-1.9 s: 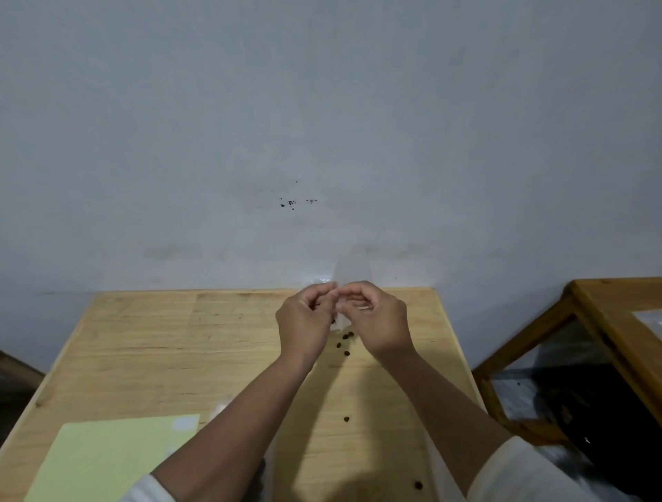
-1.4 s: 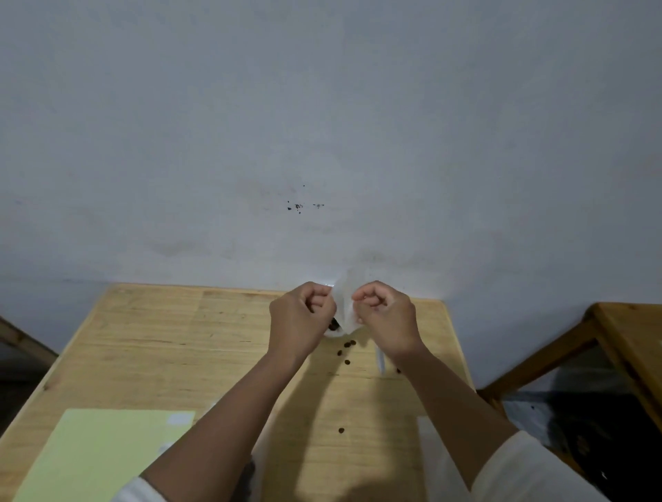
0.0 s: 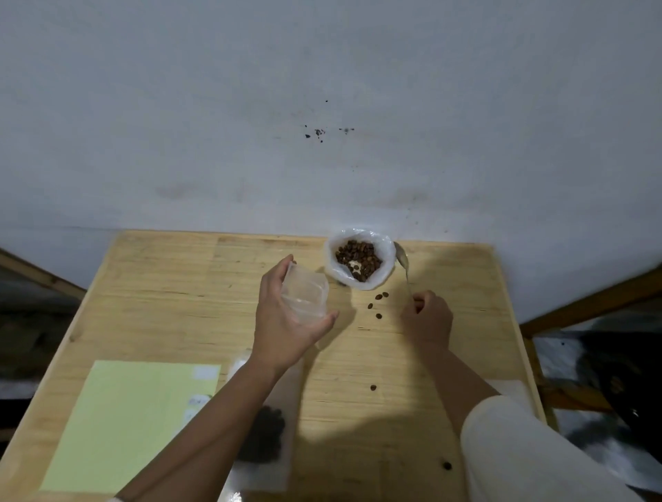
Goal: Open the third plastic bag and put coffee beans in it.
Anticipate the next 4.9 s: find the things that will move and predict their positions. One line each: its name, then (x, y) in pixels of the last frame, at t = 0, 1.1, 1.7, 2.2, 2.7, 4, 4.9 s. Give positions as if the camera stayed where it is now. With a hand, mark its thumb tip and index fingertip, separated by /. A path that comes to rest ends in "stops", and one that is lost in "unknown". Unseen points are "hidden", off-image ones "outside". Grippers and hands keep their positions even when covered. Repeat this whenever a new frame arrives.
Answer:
translucent zip plastic bag: (304, 293) (317, 280) (327, 279) (331, 278) (331, 280) (327, 277) (336, 278)
metal spoon: (407, 274) (387, 264) (383, 251) (392, 266) (399, 256) (390, 248) (419, 294)
left hand: (338, 315)/(293, 255) (344, 296)/(304, 241) (353, 285)/(313, 238) (358, 289)/(318, 240) (360, 290)/(317, 242) (354, 289)/(312, 241) (361, 300)/(321, 240)
right hand: (412, 303)/(411, 301) (411, 262)/(400, 266) (414, 234)/(393, 247) (421, 250)/(406, 260) (429, 246)/(411, 251) (420, 238)/(405, 244) (421, 323)/(422, 323)

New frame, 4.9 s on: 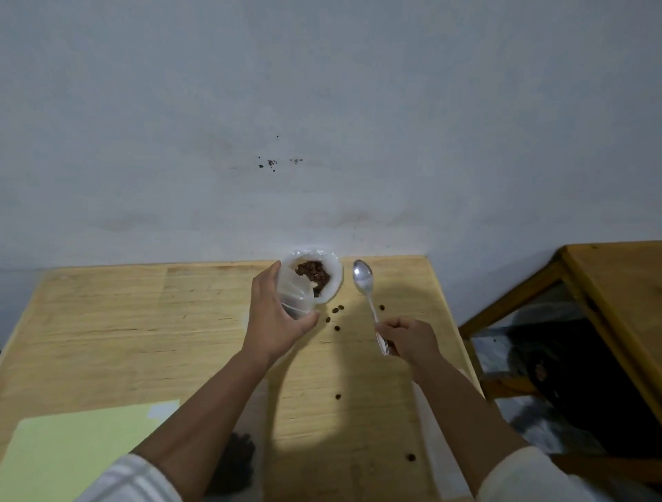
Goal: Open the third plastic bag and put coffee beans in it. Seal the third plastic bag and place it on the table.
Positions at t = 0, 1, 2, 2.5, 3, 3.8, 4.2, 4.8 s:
translucent zip plastic bag: (295, 294) (313, 295) (223, 427) (202, 466) (212, 471) (217, 470) (239, 465) (239, 465)
translucent zip plastic bag: (443, 450) (443, 450) (443, 450) (443, 450) (443, 450) (443, 450) (443, 450) (448, 428)
left hand: (320, 312)/(278, 260) (347, 319)/(291, 255) (215, 341)/(221, 343) (210, 357)/(206, 358) (211, 425)/(212, 396) (217, 435)/(229, 410) (295, 397)/(295, 369) (423, 421)/(416, 386)
right hand: (375, 327)/(375, 328) (324, 282)/(322, 291) (269, 336)/(265, 338) (224, 353)/(229, 351) (234, 416)/(237, 408) (222, 452)/(235, 447) (323, 395)/(335, 358) (456, 429)/(464, 400)

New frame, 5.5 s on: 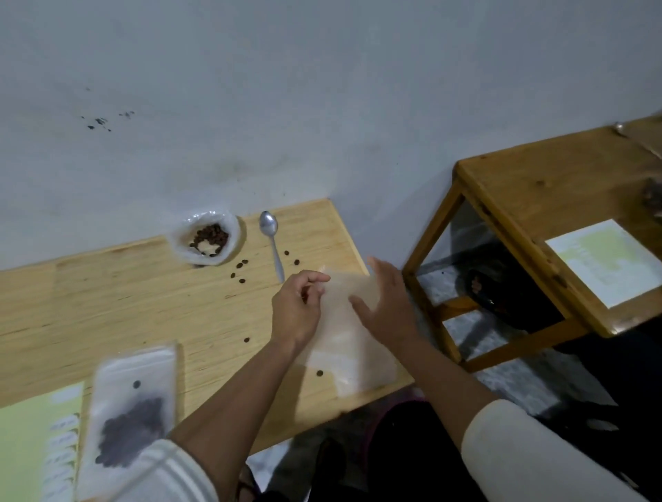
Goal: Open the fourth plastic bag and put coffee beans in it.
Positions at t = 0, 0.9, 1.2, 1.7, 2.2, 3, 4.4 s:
translucent zip plastic bag: (337, 319) outside outside (94, 173) (108, 209) (121, 247) (75, 231)
metal spoon: (273, 243) (273, 243) (273, 243) (273, 243) (273, 243) (268, 237) (230, 244)
left hand: (318, 284)/(328, 278) (128, 224)/(133, 218) (124, 228)/(129, 219) (153, 211)/(159, 200) (192, 232)/(171, 195) (195, 279)/(141, 241) (171, 266)/(118, 227)
right hand: (351, 296)/(366, 263) (139, 233)/(126, 231) (137, 234)/(117, 233) (177, 213)/(160, 210) (195, 221)/(177, 208) (269, 258)/(265, 254) (250, 237)/(234, 243)

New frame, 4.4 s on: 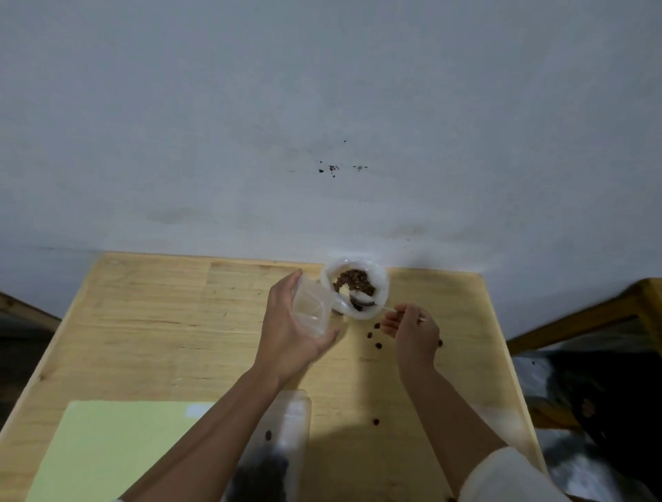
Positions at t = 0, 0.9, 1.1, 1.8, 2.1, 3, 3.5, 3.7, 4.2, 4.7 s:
translucent zip plastic bag: (312, 306) (334, 309) (330, 307) (325, 304) (327, 305) (328, 301) (330, 303) (331, 309) (354, 315) (363, 327)
metal spoon: (383, 306) (382, 289) (404, 284) (389, 283) (379, 278) (385, 287) (391, 285) (375, 292) (404, 337) (454, 322)
left hand: (342, 329)/(301, 268) (361, 323)/(320, 270) (358, 323)/(318, 270) (351, 323)/(313, 273) (354, 320)/(313, 269) (356, 315)/(318, 265) (357, 318)/(316, 265) (355, 313)/(316, 258) (377, 333)/(342, 272) (391, 348)/(349, 289)
right hand: (411, 309)/(394, 311) (412, 275)/(395, 285) (437, 274)/(416, 283) (407, 278)/(398, 284) (409, 263)/(396, 272) (405, 284)/(398, 292) (420, 276)/(406, 283) (407, 283)/(395, 284) (422, 366)/(425, 375) (460, 338)/(459, 341)

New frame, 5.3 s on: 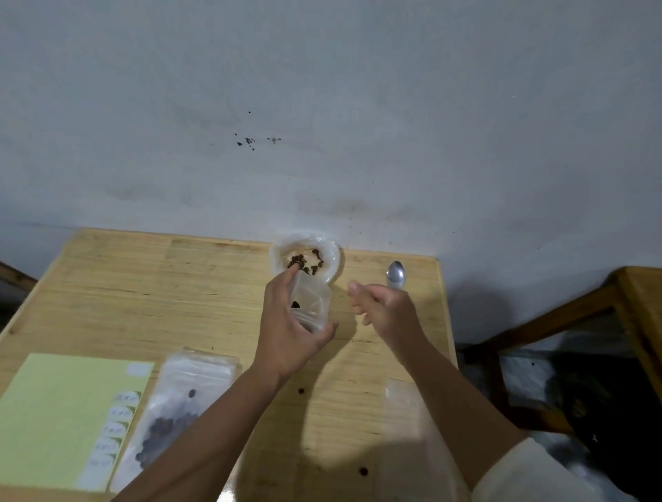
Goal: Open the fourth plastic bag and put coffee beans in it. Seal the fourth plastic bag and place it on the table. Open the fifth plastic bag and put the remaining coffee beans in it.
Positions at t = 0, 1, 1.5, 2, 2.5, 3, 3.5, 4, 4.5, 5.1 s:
translucent zip plastic bag: (309, 302) (201, 389) (137, 416) (137, 429) (182, 429) (185, 435) (177, 418) stops
translucent zip plastic bag: (414, 445) (414, 445) (414, 445) (414, 445) (414, 445) (414, 445) (414, 445) (413, 442) (422, 425) (288, 286)
left hand: (340, 322)/(298, 262) (188, 316)/(190, 318) (139, 338)/(130, 344) (141, 348)/(135, 344) (167, 407)/(176, 375) (172, 406)/(186, 376) (313, 425)/(325, 392) (399, 416)/(394, 386) (410, 369)/(427, 372) (292, 275)/(290, 251)
right hand: (351, 284)/(353, 307) (243, 329)/(235, 326) (172, 352)/(171, 350) (159, 376)/(155, 366) (196, 392)/(206, 380) (198, 405)/(214, 376) (351, 432)/(372, 403) (416, 447)/(433, 416) (447, 384)/(472, 356) (296, 280)/(291, 269)

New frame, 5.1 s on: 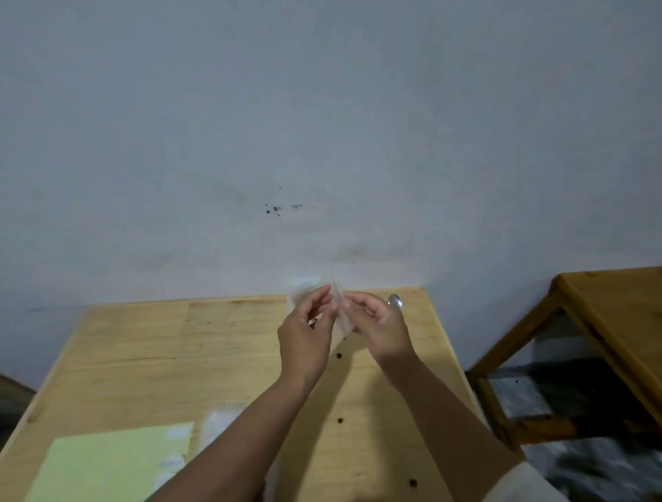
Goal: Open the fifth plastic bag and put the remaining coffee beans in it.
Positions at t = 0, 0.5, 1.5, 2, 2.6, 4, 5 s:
translucent zip plastic bag: (337, 311) (308, 279) (334, 283) (316, 299) (294, 327) (305, 349) (304, 339)
metal spoon: (396, 305) (396, 305) (396, 305) (396, 305) (396, 305) (350, 313) (356, 309)
left hand: (336, 303)/(331, 285) (300, 272)/(307, 270) (322, 273)/(325, 269) (341, 323)/(317, 268) (317, 343)/(288, 297) (335, 329)/(314, 309) (334, 328)/(309, 303)
right hand: (344, 304)/(336, 298) (301, 285)/(305, 275) (335, 279)/(327, 274) (332, 288)/(325, 279) (362, 308)/(357, 305) (358, 315)/(354, 316) (374, 301)/(359, 302)

